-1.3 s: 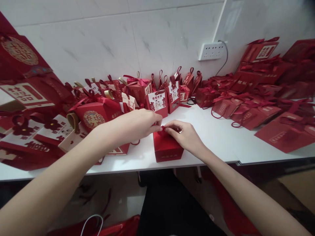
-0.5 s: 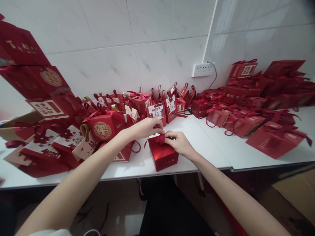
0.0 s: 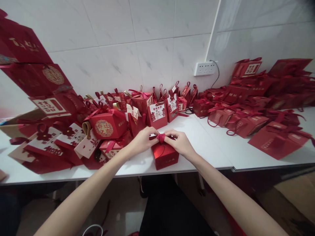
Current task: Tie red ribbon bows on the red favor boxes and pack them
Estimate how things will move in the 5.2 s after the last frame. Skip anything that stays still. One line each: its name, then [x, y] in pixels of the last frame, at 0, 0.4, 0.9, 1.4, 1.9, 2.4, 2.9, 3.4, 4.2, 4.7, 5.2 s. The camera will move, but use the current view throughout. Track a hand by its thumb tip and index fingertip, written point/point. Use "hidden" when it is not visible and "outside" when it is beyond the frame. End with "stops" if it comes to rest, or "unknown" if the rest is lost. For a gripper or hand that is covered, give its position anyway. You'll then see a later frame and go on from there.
left hand: [159, 138]/[160, 138] [161, 140]/[162, 141] [163, 137]/[164, 144] [161, 137]/[162, 143] [159, 137]/[162, 143] [154, 146]/[154, 148] [154, 147]/[152, 151] [154, 146]/[152, 152] [155, 148]/[154, 148] [157, 149]/[164, 146] [156, 150]/[166, 141]
right hand: [162, 137]/[161, 138] [162, 138]/[162, 139] [165, 137]/[163, 140] [166, 143]/[166, 147] [167, 141]/[165, 143] [171, 142]/[170, 145] [173, 144]/[171, 144] [177, 147]/[176, 148] [157, 139]/[158, 144] [171, 136]/[175, 140] [164, 129]/[164, 128]

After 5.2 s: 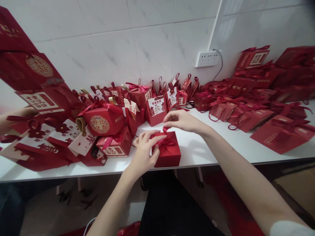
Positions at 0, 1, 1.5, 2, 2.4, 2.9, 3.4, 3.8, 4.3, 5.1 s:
left hand: [155, 146]/[166, 137] [156, 147]/[168, 138] [156, 145]/[167, 136] [156, 146]/[165, 134] [165, 142]/[169, 143] [164, 142]/[165, 143] [164, 142]/[166, 143] [165, 141]/[166, 143] [152, 139]/[148, 148] [153, 144]/[150, 151]
right hand: [163, 125]/[164, 124] [171, 139]/[172, 142] [170, 139]/[172, 141] [172, 140]/[172, 143] [172, 139]/[171, 139] [170, 138]/[167, 136] [170, 137]/[167, 137] [172, 142]/[169, 140] [174, 140]/[172, 145] [178, 144]/[178, 147]

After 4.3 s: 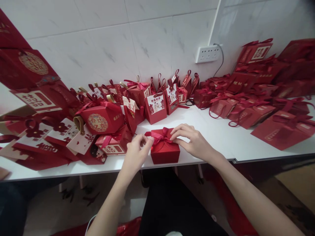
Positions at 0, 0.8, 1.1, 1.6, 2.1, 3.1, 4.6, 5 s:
left hand: [151, 137]/[147, 146] [152, 142]/[149, 149] [152, 141]/[149, 148] [154, 143]/[152, 141] [155, 145]/[167, 139] [154, 146]/[167, 138] [155, 146]/[168, 134] [155, 143]/[151, 151]
right hand: [174, 138]/[171, 142] [177, 142]/[177, 145] [182, 135]/[180, 137] [155, 136]/[155, 135] [156, 126]/[157, 127] [169, 127]/[168, 126] [171, 137]/[175, 133] [172, 135]/[173, 134]

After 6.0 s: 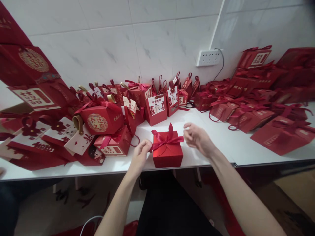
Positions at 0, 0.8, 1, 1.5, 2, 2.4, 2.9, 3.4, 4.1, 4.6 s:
left hand: [149, 141]/[148, 149] [163, 142]/[169, 142] [164, 142]/[169, 142] [164, 142]/[169, 142] [164, 142]/[167, 143] [164, 142]/[167, 143] [159, 139]/[158, 133] [152, 140]/[148, 150] [150, 140]/[149, 150] [156, 132]/[149, 124]
right hand: [186, 126]/[185, 128] [152, 130]/[157, 132] [152, 123]/[158, 127] [161, 128]/[168, 129] [171, 122]/[171, 115] [168, 131]/[166, 122] [172, 143]/[184, 150] [173, 139]/[180, 148] [181, 139]/[187, 148] [188, 158]/[183, 158]

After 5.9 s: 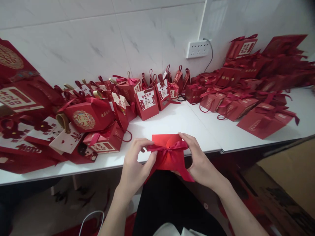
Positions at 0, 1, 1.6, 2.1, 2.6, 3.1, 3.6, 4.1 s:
red favor box with red ribbon: [167, 152] [168, 153] [171, 152] [175, 156] [175, 156] [174, 153] [175, 155] [177, 156]
left hand: [153, 151]/[155, 145] [147, 145]/[151, 153] [158, 147]/[155, 154] [161, 154]/[160, 161] [158, 150]/[159, 159] [157, 148]/[158, 155] [159, 150]/[159, 158] [160, 150]/[160, 158]
right hand: [174, 165]/[179, 134] [174, 169]/[180, 136] [175, 178]/[183, 136] [186, 145]/[188, 156] [191, 148]/[195, 154] [190, 143]/[182, 138] [199, 137]/[195, 147] [203, 155]/[191, 135]

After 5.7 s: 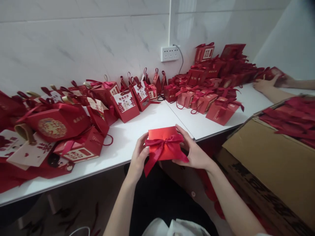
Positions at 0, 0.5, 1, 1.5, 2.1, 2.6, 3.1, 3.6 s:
red favor box with red ribbon: [164, 144] [160, 143] [157, 144] [157, 143] [159, 144] [167, 162] [154, 142] [150, 141]
right hand: [172, 161]/[175, 124] [179, 146]/[176, 148] [170, 154]/[177, 162] [184, 154]/[184, 158] [169, 179]/[178, 197] [183, 142]/[180, 141] [161, 139]/[159, 140] [160, 133]/[162, 140]

